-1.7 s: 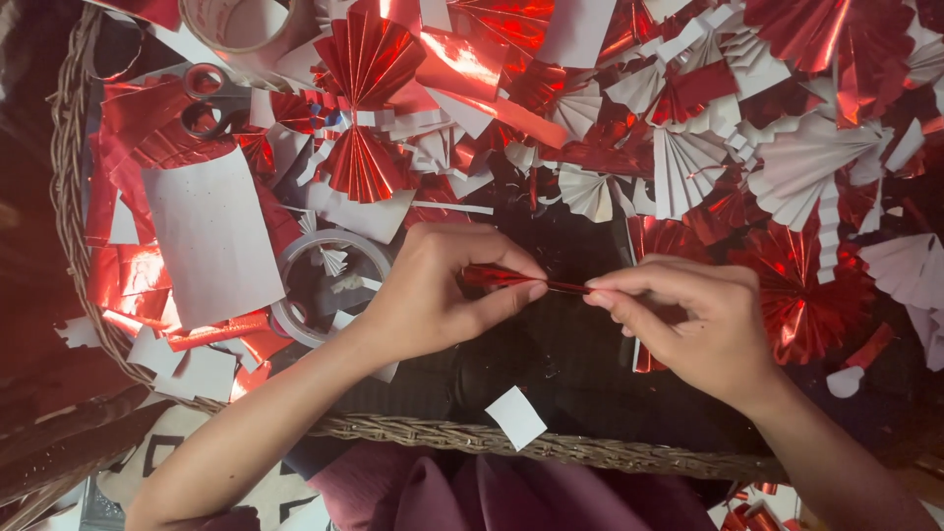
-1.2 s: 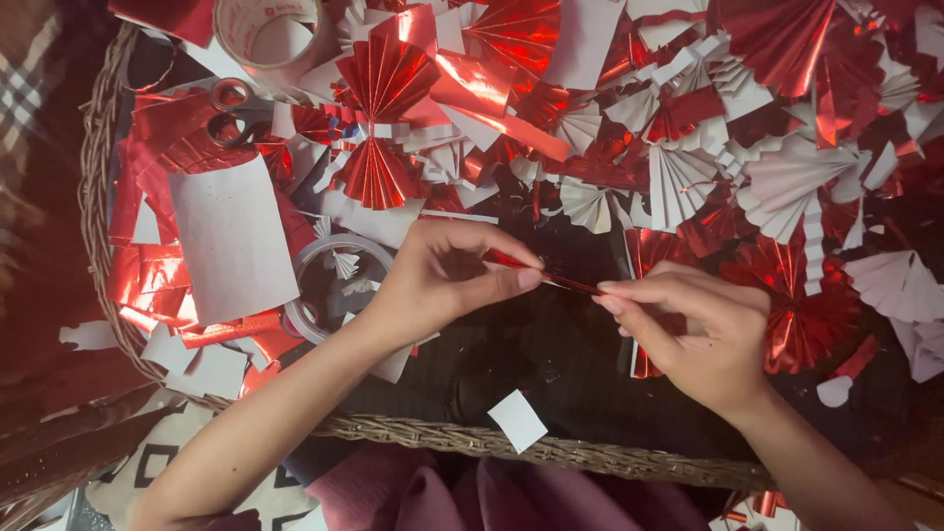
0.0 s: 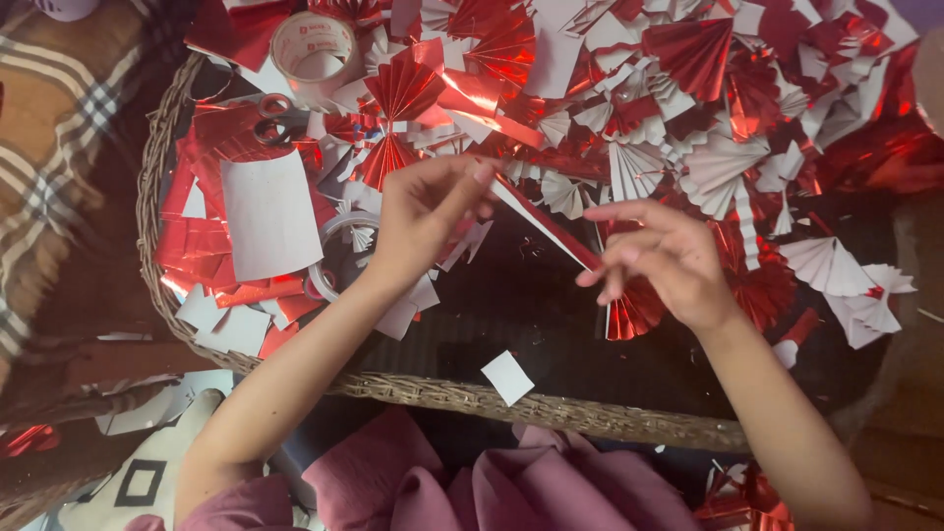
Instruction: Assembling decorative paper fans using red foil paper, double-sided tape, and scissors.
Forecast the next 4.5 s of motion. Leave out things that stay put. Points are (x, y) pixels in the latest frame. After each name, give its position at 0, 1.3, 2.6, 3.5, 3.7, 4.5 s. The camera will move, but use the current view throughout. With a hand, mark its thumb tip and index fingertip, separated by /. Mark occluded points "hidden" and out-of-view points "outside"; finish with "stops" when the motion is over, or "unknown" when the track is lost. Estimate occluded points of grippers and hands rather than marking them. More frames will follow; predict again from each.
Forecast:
pleated red foil strip: (543, 224) (551, 234) (535, 286) (575, 240) (555, 253) (581, 258)
thin white tape roll: (354, 257) (354, 257) (354, 257) (354, 257) (354, 257) (375, 211)
left hand: (493, 169)/(501, 171) (546, 217)/(550, 209) (548, 206)/(560, 188) (559, 246)/(561, 194) (542, 226)/(549, 203) (387, 257)/(378, 235)
right hand: (619, 247)/(590, 214) (573, 222)/(575, 200) (592, 199)/(561, 218) (591, 222)/(593, 200) (584, 223)/(573, 212) (578, 230)/(571, 214)

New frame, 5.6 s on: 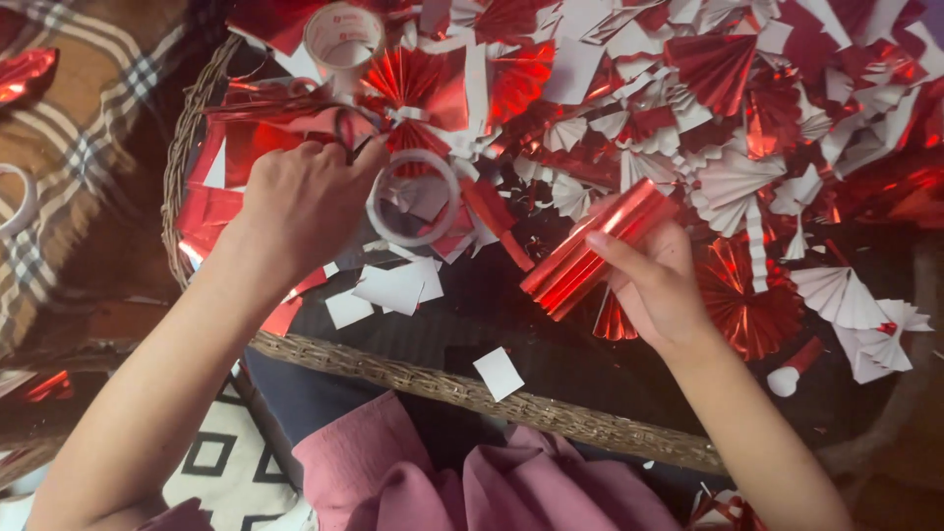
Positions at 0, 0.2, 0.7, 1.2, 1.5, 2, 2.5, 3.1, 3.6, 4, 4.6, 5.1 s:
pleated red foil strip: (599, 249) (606, 248) (633, 241) (640, 238) (643, 233) (656, 222) (687, 210) (691, 201) (684, 202) (684, 205) (682, 202) (670, 209)
scissors with black and pink handles: (348, 133) (350, 116) (520, 112) (553, 128) (545, 181) (529, 172) (549, 176) (551, 221) (552, 224) stops
stack of white paper sheets: (273, 118) (302, 107) (321, 139) stops
creased red foil sheet: (273, 100) (296, 81) (350, 34) stops
left hand: (331, 186)/(353, 174) (320, 181)/(333, 194) (562, 122)/(574, 93) (552, 143)/(586, 111) (562, 185)/(586, 171) (547, 147)/(574, 135) (549, 204)/(548, 159) (499, 218)/(537, 176) (507, 216)/(539, 178) (502, 221)/(531, 195) (512, 223)/(535, 203) (511, 230)/(536, 204)
right hand: (596, 238)/(600, 211) (604, 234)/(612, 213) (627, 224)/(633, 201) (644, 222)/(646, 204) (643, 217)/(644, 205) (664, 206)/(660, 191) (695, 193)/(699, 179) (694, 188)/(702, 175) (685, 188)/(691, 177) (683, 192)/(692, 182) (681, 187)/(690, 179) (665, 192)/(674, 186)

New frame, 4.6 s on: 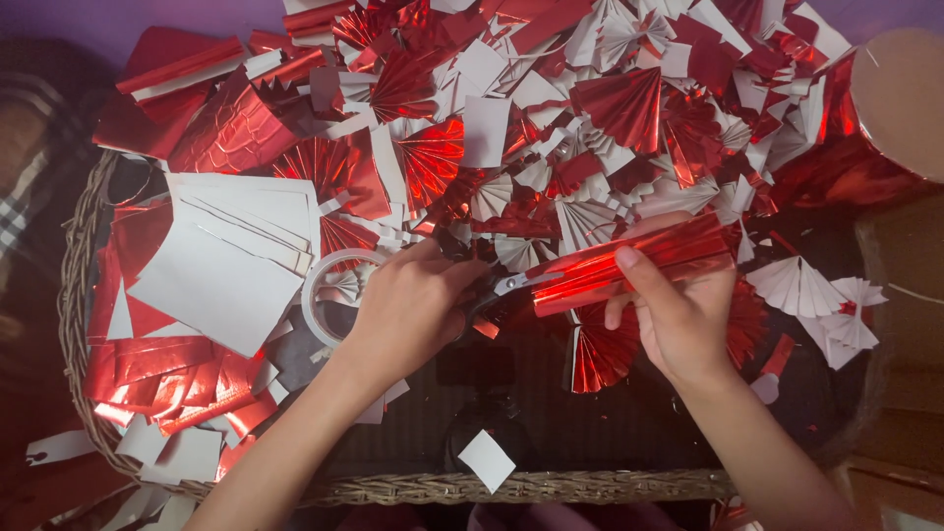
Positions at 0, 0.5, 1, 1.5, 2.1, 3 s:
pleated red foil strip: (628, 264) (618, 272) (612, 276) (604, 285) (601, 285) (587, 278)
left hand: (460, 303)/(479, 275) (461, 309)/(480, 275) (459, 310)/(482, 278) (464, 315)/(486, 281) (467, 317)/(491, 286) (491, 319)/(491, 287)
right hand: (624, 251)/(630, 236) (609, 258)/(616, 244) (598, 272)/(608, 259) (587, 274)/(594, 264) stops

